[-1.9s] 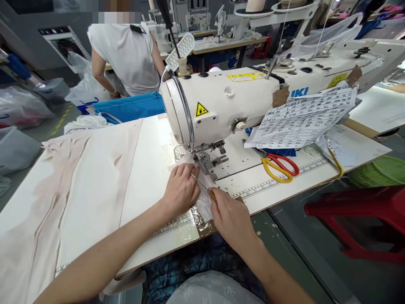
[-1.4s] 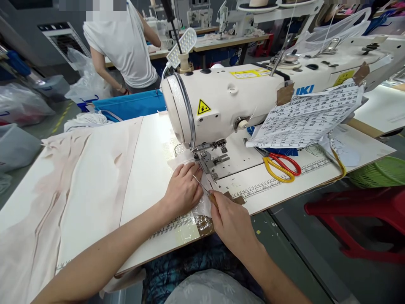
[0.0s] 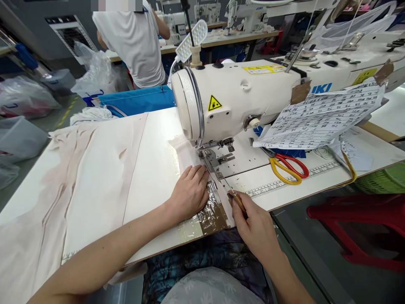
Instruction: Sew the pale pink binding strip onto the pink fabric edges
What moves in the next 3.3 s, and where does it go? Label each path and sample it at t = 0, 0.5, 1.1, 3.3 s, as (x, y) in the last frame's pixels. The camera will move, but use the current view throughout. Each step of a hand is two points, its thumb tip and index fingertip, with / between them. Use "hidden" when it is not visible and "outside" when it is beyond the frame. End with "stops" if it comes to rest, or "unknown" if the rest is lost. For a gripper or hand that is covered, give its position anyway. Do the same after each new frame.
wooden-handled awl: (234, 195) (232, 193) (213, 191) hidden
sheer pink fabric panel: (190, 160) (186, 154) (183, 146) (174, 133)
pale pink binding strip: (224, 197) (223, 197) (211, 179) hidden
left hand: (207, 186)/(209, 172) (206, 185)/(208, 170) (202, 176)/(207, 168) (117, 222)/(128, 219)
right hand: (236, 203)/(230, 193) (233, 200)/(230, 187) (211, 189)/(205, 183) (155, 207)/(162, 189)

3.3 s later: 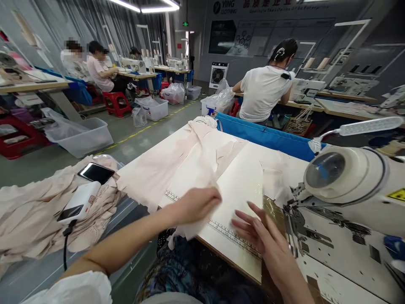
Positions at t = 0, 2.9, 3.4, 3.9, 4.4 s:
sheer pink fabric panel: (196, 190) (278, 270) (278, 247) (283, 227) (283, 220)
left hand: (216, 201)/(219, 204) (290, 240)/(289, 223) (291, 246)/(290, 231) (295, 250)/(291, 231) (289, 239)/(290, 227)

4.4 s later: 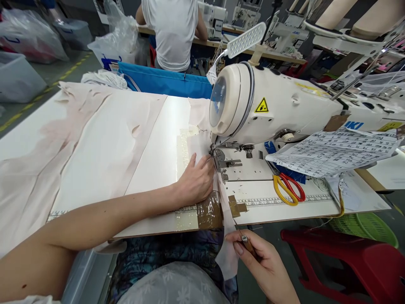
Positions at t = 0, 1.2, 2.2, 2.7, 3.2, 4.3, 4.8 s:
wooden-handled awl: (245, 240) (234, 230) (232, 229) (232, 232) (236, 248) (222, 175) (222, 176)
sheer pink fabric panel: (206, 167) (215, 193) (214, 195) (216, 193) (217, 212) (214, 193) (215, 193)
pale pink binding strip: (225, 198) (225, 198) (225, 198) (226, 199) (225, 169) stops
left hand: (213, 180)/(214, 168) (207, 166)/(211, 163) (211, 178)/(214, 170) (210, 174)/(213, 166) unknown
right hand: (235, 241)/(224, 239) (226, 230)/(217, 224) (224, 229)/(215, 226) (225, 234)/(216, 224) (230, 250)/(217, 232) (225, 180)/(220, 172) (225, 181)/(219, 171)

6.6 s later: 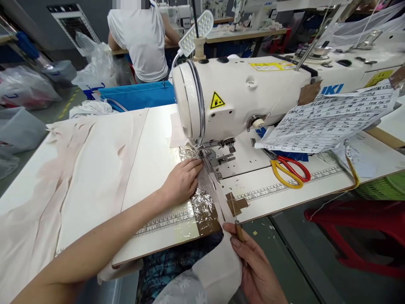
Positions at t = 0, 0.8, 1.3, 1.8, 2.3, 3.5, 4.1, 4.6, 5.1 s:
wooden-handled awl: (237, 225) (231, 203) (225, 193) (218, 184) (218, 182) (212, 175) stops
sheer pink fabric panel: (221, 228) (221, 220) (218, 216) (214, 210) (211, 206) (203, 189) (201, 189) (201, 183) (201, 183)
pale pink binding strip: (222, 198) (219, 191) (216, 185) (211, 177) (211, 175) hidden hidden hidden hidden
left hand: (196, 175)/(204, 164) (196, 169)/(205, 166) (197, 170)/(206, 167) (198, 172)/(206, 169) (197, 171)/(202, 165) (196, 160)/(199, 163) (198, 160)/(199, 163) (196, 159)/(195, 162) (198, 160)/(198, 165)
right hand: (234, 237)/(223, 227) (232, 209)/(223, 208) (227, 200)/(217, 195) (220, 191)/(212, 188) (218, 188)/(211, 184) (215, 181)/(212, 173) stops

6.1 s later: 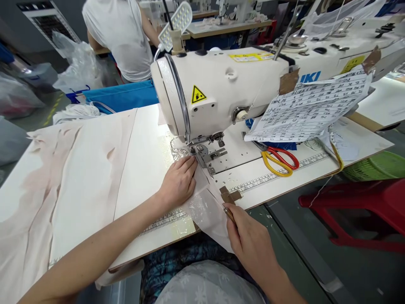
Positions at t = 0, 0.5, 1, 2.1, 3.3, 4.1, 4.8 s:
wooden-handled awl: (227, 211) (221, 202) (216, 199) (207, 193) (227, 194) (227, 193) (207, 190)
sheer pink fabric panel: (208, 207) (206, 204) (206, 203) (194, 188) (184, 159) (180, 154) (174, 143)
pale pink binding strip: (215, 187) (215, 187) (215, 187) (215, 187) (216, 195) (215, 196) (199, 177)
left hand: (194, 175)/(200, 162) (194, 177)/(201, 162) (198, 182)/(204, 167) (187, 168)/(193, 159) (201, 182)/(203, 169) (200, 181)/(202, 167) (195, 172)/(197, 163)
right hand: (232, 216)/(222, 207) (227, 207)/(219, 200) (223, 204)/(214, 198) (211, 200)/(204, 192) (229, 200)/(222, 193) (229, 200)/(222, 193) (204, 189)/(197, 184)

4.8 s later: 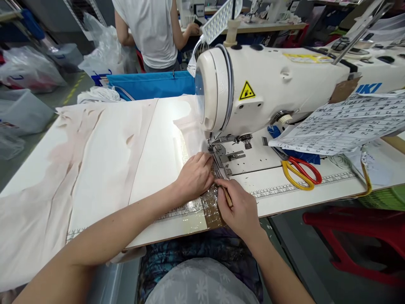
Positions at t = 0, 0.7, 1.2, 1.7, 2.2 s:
wooden-handled awl: (225, 190) (214, 177) (220, 187) hidden hidden
sheer pink fabric panel: hidden (42, 200) (42, 200) (42, 200) (33, 209)
pale pink binding strip: (220, 176) (216, 168) (218, 169) hidden hidden
left hand: (212, 170)/(214, 161) (207, 165)/(211, 157) (203, 178)/(208, 170) (39, 218)/(44, 215) (42, 214)/(58, 208)
right hand: (222, 188)/(215, 183) (215, 180)/(213, 172) (221, 195)/(216, 181) unknown

